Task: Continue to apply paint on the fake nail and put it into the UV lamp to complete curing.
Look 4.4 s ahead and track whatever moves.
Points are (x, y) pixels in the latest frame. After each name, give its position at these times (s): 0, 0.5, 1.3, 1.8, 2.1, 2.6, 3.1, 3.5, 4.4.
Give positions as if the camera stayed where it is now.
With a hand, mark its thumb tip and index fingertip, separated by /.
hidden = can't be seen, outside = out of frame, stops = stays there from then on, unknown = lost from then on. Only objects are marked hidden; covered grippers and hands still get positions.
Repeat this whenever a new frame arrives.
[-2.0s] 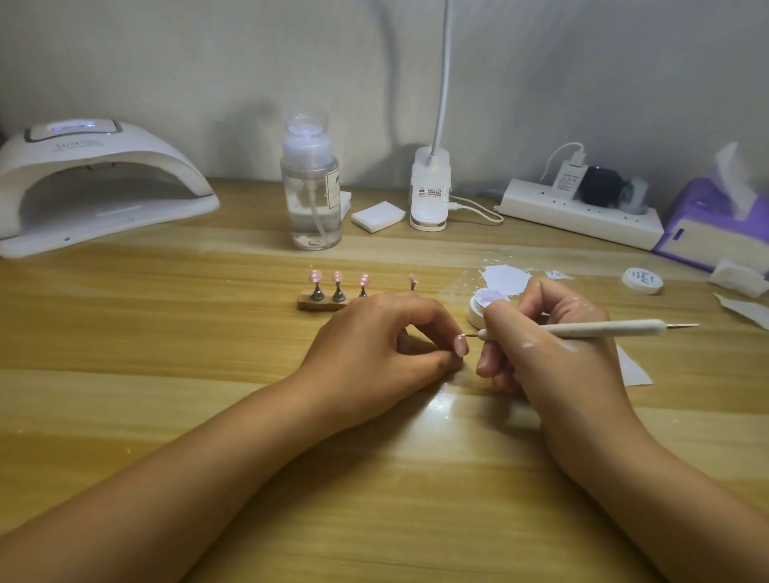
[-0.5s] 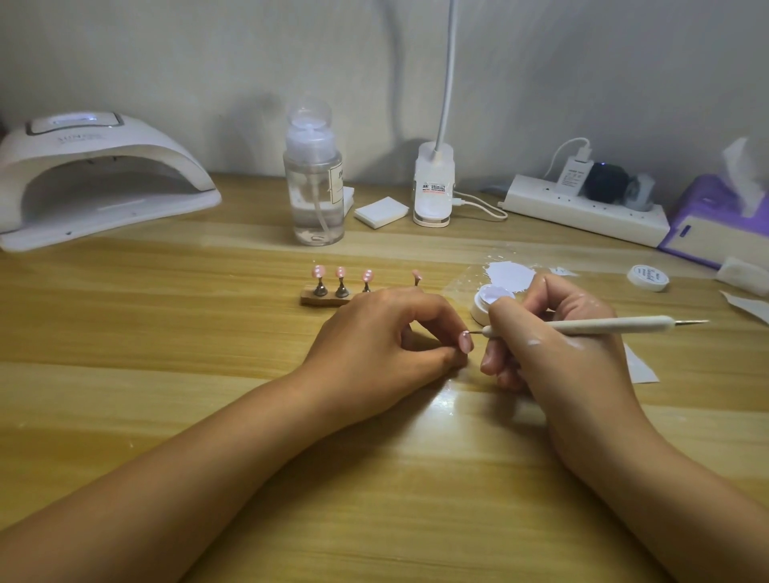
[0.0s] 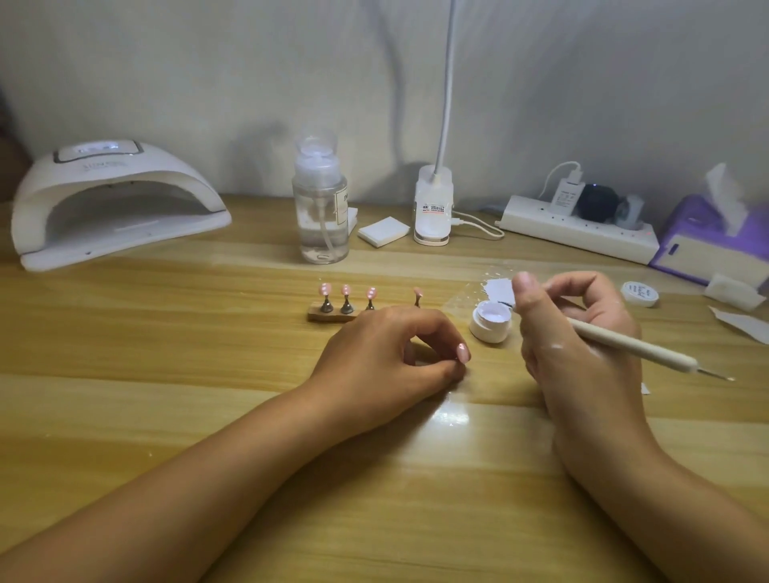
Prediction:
white dotting pen: (615, 340) (584, 322) (566, 323) (593, 324) (585, 342) (573, 341) (597, 327) (573, 327) (593, 324)
right hand: (522, 268)/(547, 294) (530, 295)/(552, 310) (514, 286)/(537, 316) (540, 261)/(545, 276) (495, 305)/(522, 324) (487, 319)/(513, 335) (541, 269)/(547, 288) (513, 289)/(541, 313) (552, 278)/(568, 275)

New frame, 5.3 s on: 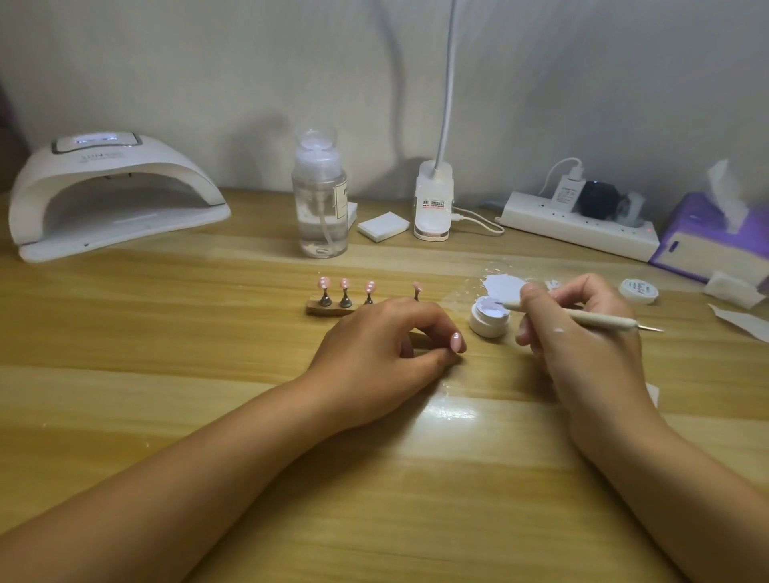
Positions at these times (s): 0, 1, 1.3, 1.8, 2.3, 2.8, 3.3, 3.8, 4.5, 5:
white dotting pen: (577, 316) (569, 323) (578, 337) (571, 340) (575, 341) (581, 338) (577, 319) (562, 318) (562, 320) (582, 333)
right hand: (526, 282)/(548, 305) (518, 270)/(523, 271) (488, 301)/(508, 316) (479, 320)/(510, 337) (483, 316)/(510, 336) (491, 309)/(517, 328) (514, 288)/(535, 300) (503, 285)/(527, 310) (505, 280)/(526, 308) (494, 286)/(511, 309)

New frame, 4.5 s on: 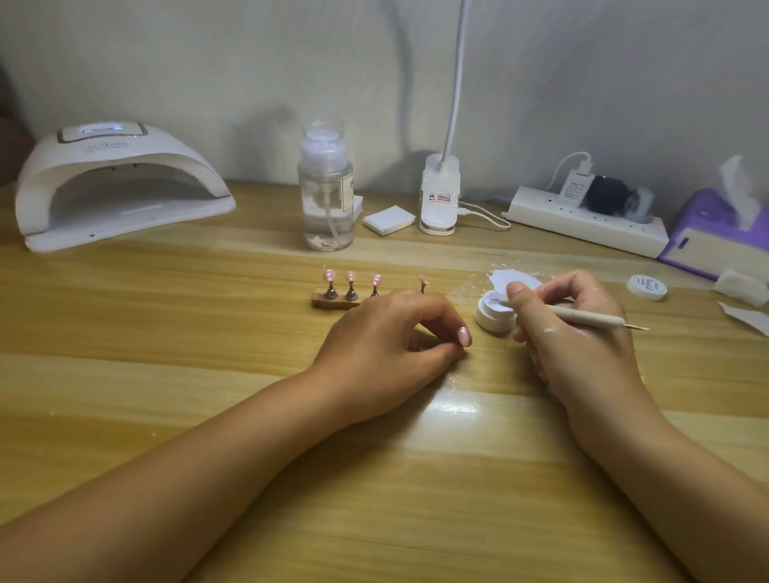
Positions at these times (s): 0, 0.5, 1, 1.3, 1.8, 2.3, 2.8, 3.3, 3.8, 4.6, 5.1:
white dotting pen: (571, 315) (592, 328) (581, 333) (580, 333) (580, 332) (580, 334) (577, 335) (580, 333) (594, 333) (583, 334) (596, 332)
right hand: (514, 274)/(534, 303) (503, 279)/(519, 303) (491, 322)/(514, 338) (488, 324)/(513, 338) (488, 321)/(511, 338) (489, 319)/(512, 337) (486, 310)/(514, 329) (488, 312)/(519, 331) (506, 308)/(532, 330) (489, 316)/(521, 337) (508, 308)/(538, 331)

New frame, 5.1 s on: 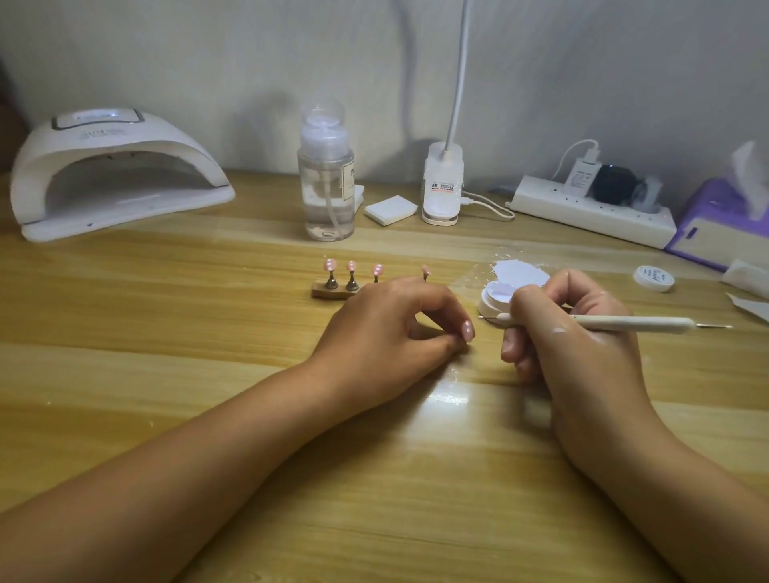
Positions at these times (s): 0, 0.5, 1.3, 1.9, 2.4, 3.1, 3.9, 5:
white dotting pen: (603, 322) (626, 319) (593, 298) (588, 300) (581, 300) (579, 299) (584, 325) (581, 326)
right hand: (512, 299)/(543, 321) (540, 246)/(562, 271) (546, 255)/(566, 276) (536, 276)/(565, 296) (529, 275)/(559, 298) (536, 257)/(555, 287) (488, 315)/(517, 335) (483, 315)/(513, 333)

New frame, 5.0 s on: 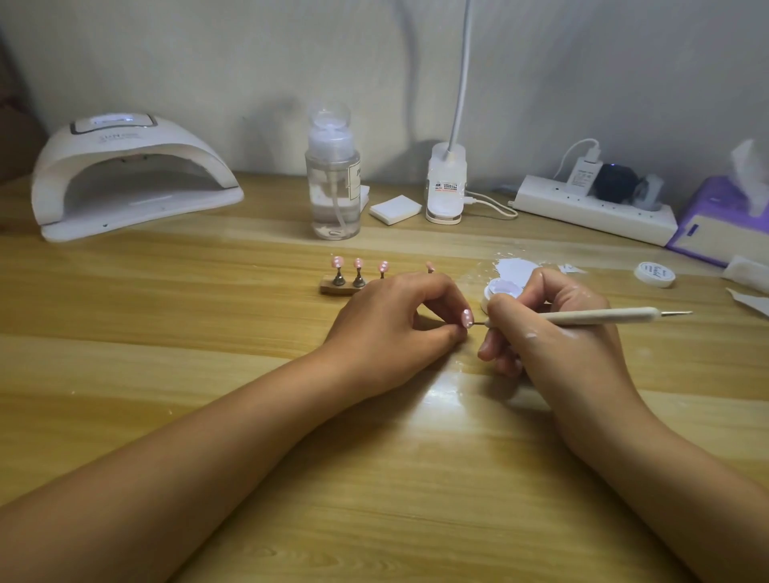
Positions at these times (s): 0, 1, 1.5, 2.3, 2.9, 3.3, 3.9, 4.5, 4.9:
white dotting pen: (580, 317) (585, 317) (584, 316) (582, 317) (585, 316) (598, 315) (547, 320) (565, 321) (566, 318)
pink fake nail on metal stand: (466, 319) (469, 325) (470, 324) (469, 323) (469, 324) (469, 324) (468, 290) (497, 265) (481, 270)
left hand: (461, 332)/(470, 327) (461, 330)/(470, 326) (458, 330)/(470, 326) (459, 330)/(471, 328) (458, 332)/(468, 328) (459, 332)/(469, 328) (471, 300)/(470, 287) (467, 283)/(490, 252) (347, 309)/(344, 271)
right hand: (486, 308)/(515, 325) (490, 295)/(518, 318) (492, 311)/(521, 328) (488, 311)/(515, 325) (490, 310)/(518, 327) (505, 303)/(535, 322) (489, 283)/(483, 282) (480, 288)/(493, 275) (469, 290)/(477, 275)

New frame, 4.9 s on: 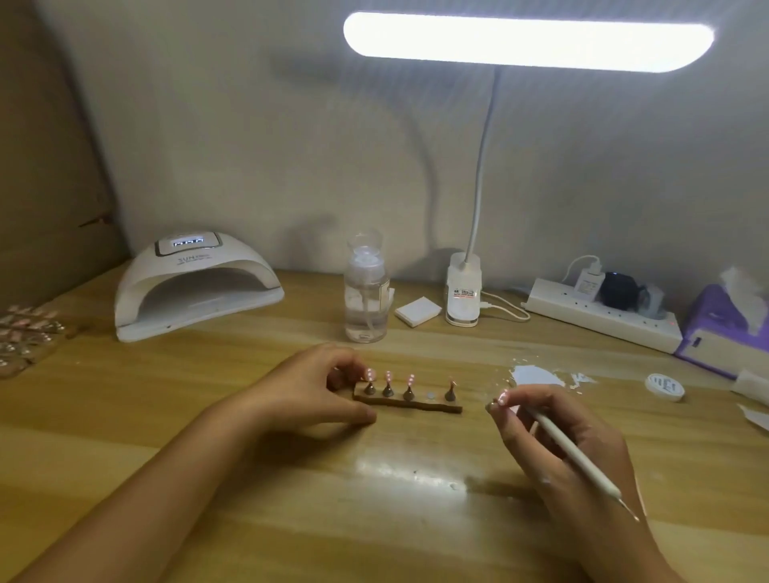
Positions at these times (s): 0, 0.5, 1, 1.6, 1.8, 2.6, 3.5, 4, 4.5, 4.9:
white dotting pen: (577, 454) (566, 474) (557, 472) (558, 464) (555, 464) (554, 469) (554, 441) (594, 421) (586, 394) (583, 397)
pink fake nail on metal stand: (499, 400) (489, 410) (487, 414) (469, 400) (468, 403) (389, 362) stops
pink fake nail on metal stand: (452, 389) (481, 405) (514, 423) (497, 408) (496, 409) (492, 414) (502, 391) (485, 393) (487, 405) (494, 421)
wooden nail holder strip with fake nails: (407, 400) (449, 403) (459, 410) (441, 399) (441, 399) (370, 373) stops
left hand: (377, 419)/(374, 380) (410, 409)/(414, 381) (418, 416)/(426, 384) (402, 401)/(409, 372) (401, 399)/(408, 369) (342, 376)/(342, 358) (486, 413)/(509, 384) (486, 405)/(498, 403) (481, 408)/(498, 409) (494, 437)/(503, 432)
right hand: (489, 416)/(496, 407) (492, 425)/(490, 418) (487, 429)/(486, 418) (496, 421)/(499, 412) (492, 415)/(495, 410) (487, 427)/(491, 420) (497, 402)/(505, 403) (557, 377)/(535, 365) (546, 370)/(558, 400) (544, 370)/(557, 399)

